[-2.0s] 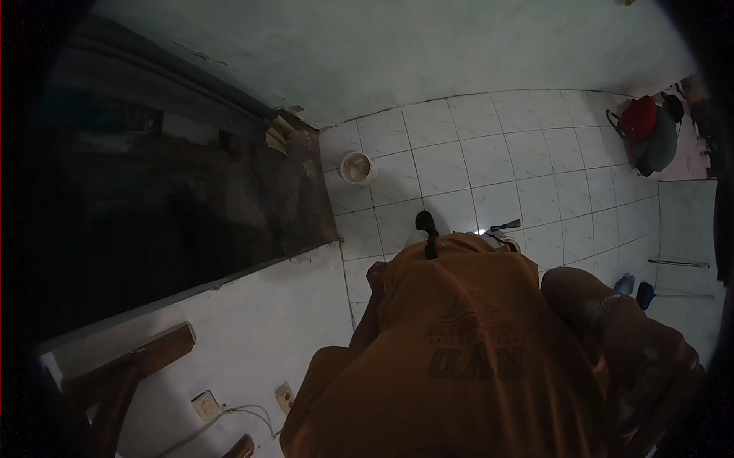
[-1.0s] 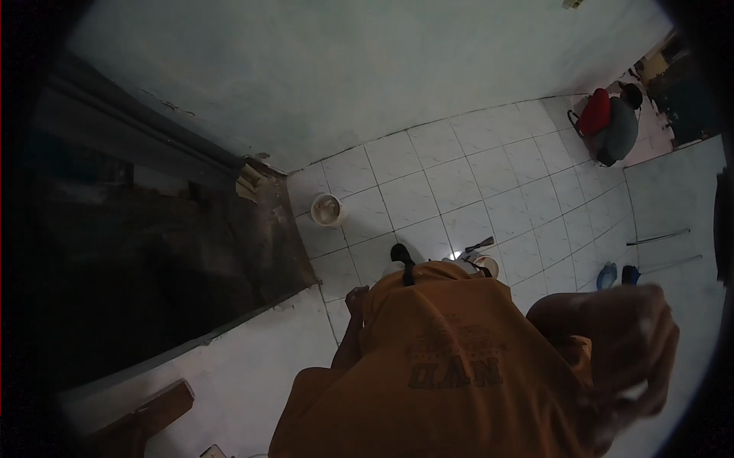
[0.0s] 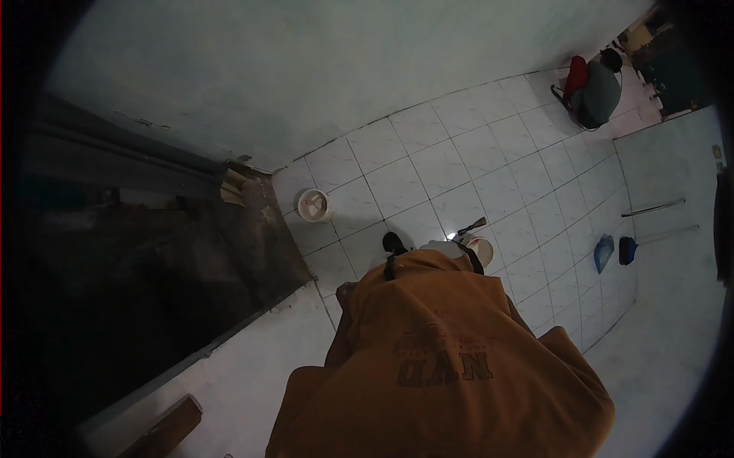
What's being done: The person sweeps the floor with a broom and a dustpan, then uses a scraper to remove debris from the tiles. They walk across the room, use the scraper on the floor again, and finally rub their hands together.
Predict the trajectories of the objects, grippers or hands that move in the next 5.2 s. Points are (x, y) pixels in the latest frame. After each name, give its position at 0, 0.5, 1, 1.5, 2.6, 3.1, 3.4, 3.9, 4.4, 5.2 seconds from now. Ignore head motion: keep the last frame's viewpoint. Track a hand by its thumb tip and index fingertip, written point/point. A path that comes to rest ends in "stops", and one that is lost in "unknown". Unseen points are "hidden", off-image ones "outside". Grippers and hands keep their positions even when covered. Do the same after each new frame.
left hand: (354, 282)/(357, 284) (353, 278)/(356, 282) (361, 283)/(362, 284) (371, 258)/(370, 262) (419, 167)/(416, 171) (475, 107)/(468, 112) (494, 130)/(487, 133) (548, 151)/(545, 147) (591, 184)/(584, 183) (611, 204)/(607, 201)
right hand: (475, 270)/(476, 273) (476, 268)/(476, 273) (476, 295)/(475, 294) (482, 286)/(481, 285) (499, 269)/(488, 276) (456, 249)/(450, 253) (452, 244)/(444, 248) (534, 258)/(523, 255) (531, 257)/(523, 250) (543, 226)/(538, 226)

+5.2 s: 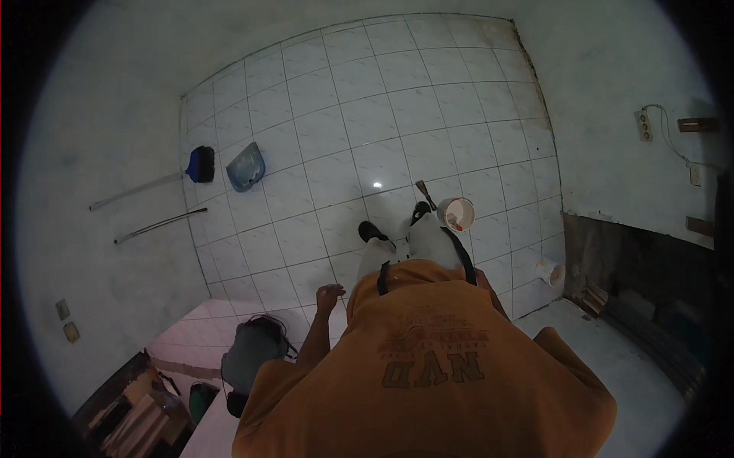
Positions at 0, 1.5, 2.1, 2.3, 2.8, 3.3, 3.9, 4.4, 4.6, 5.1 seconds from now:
left hand: (337, 284)/(341, 286) (328, 60)/(328, 65) (379, 5)/(402, 22) (395, 14)/(420, 36) (386, 52)/(401, 61) (299, 91)/(333, 104) (260, 123)/(274, 130) (235, 131)/(243, 137) (223, 132)/(239, 137) (228, 119)/(250, 117)
right hand: (462, 269)/(460, 267) (418, 176)/(417, 185) (435, 157)/(441, 164) (444, 61)/(455, 60) (364, 46)/(370, 24) (297, 92)/(302, 61) (269, 127)/(270, 117) (250, 135)/(253, 136) (236, 133)/(236, 134) (244, 111)/(249, 123)

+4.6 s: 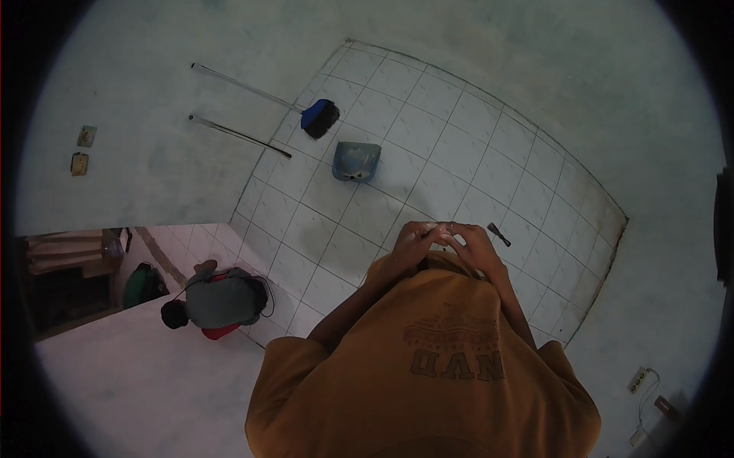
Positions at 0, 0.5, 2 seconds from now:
left hand: (443, 226)/(447, 238) (461, 225)/(472, 237) (596, 222)/(593, 240)
right hand: (449, 235)/(445, 229) (473, 225)/(463, 234) (596, 261)/(594, 236)

